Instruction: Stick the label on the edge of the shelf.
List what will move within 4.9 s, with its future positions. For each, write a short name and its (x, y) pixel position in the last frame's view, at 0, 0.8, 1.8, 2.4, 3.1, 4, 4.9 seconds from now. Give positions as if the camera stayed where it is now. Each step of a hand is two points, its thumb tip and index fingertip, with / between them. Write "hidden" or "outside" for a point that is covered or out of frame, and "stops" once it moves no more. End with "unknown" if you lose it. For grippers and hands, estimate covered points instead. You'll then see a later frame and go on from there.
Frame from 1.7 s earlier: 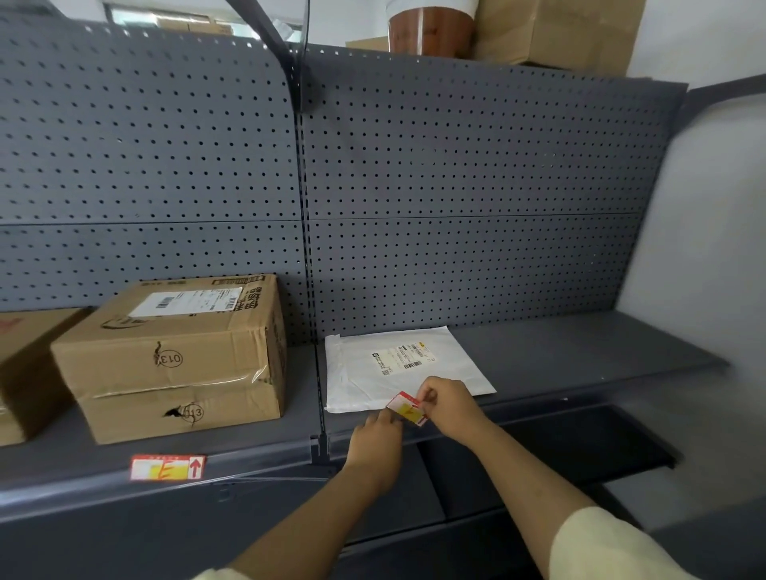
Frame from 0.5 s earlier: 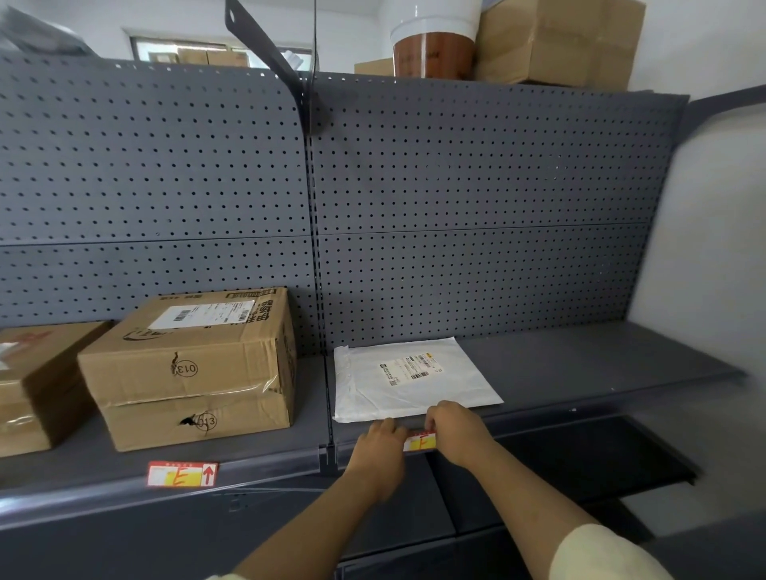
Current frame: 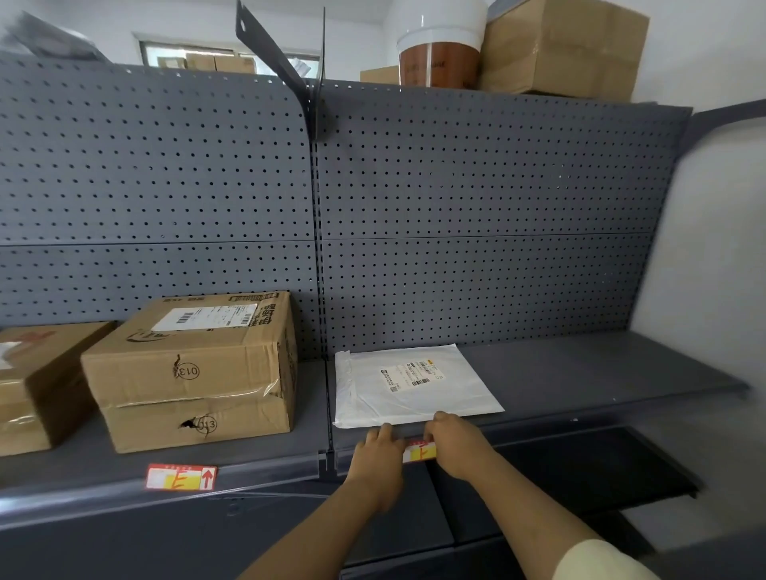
red and yellow label E: (181, 478) (181, 478) (200, 483) (202, 487) (209, 484) stops
left hand: (391, 463)/(407, 431) (294, 476)/(300, 435) (148, 496)/(177, 451) (153, 509)/(182, 465) outside/(6, 522) outside outside
right hand: (441, 444)/(430, 432) (325, 454)/(316, 445) (215, 484)/(206, 469) (221, 491)/(205, 472) (100, 514)/(85, 503) outside outside

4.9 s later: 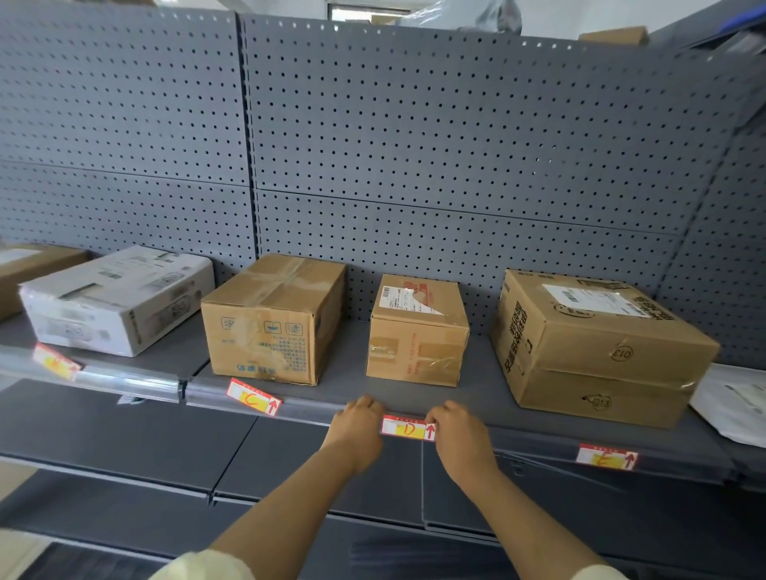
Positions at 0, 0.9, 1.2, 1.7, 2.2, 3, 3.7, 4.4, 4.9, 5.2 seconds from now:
red and yellow label B: (56, 361) (56, 361) (56, 361) (56, 361) (56, 361) (56, 361) (56, 361) (56, 361) (70, 366) (74, 374)
left hand: (371, 425)/(384, 402) (359, 419)/(375, 398) (359, 432)/(371, 411) (285, 434)/(295, 411) (204, 387)/(231, 372) (209, 397)/(235, 383) (206, 413)/(239, 383) (50, 376)/(78, 357) (19, 350)/(53, 338) (18, 357)/(52, 349)
right hand: (444, 424)/(428, 416) (456, 425)/(440, 411) (449, 446)/(427, 418) (362, 436)/(346, 420) (275, 406)/(267, 399) (270, 404)/(262, 387) (261, 415)/(249, 392) (117, 443)/(103, 422) (67, 374)/(69, 358) (60, 375)/(64, 359)

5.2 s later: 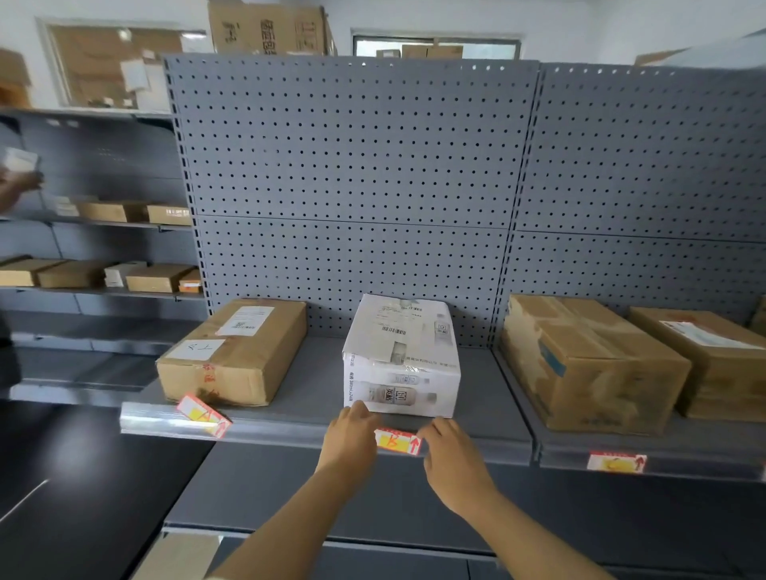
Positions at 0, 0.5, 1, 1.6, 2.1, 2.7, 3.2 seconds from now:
left hand: (364, 430)/(382, 417) (362, 443)/(384, 424) (367, 452)/(386, 418) (304, 458)/(319, 424) (172, 419)/(202, 386) (167, 416)/(198, 393) (166, 429)/(193, 392)
right hand: (424, 447)/(414, 428) (420, 451)/(403, 429) (415, 450)/(394, 428) (372, 500)/(357, 467) (224, 464)/(222, 438) (222, 432)/(220, 409) (215, 430)/(213, 410)

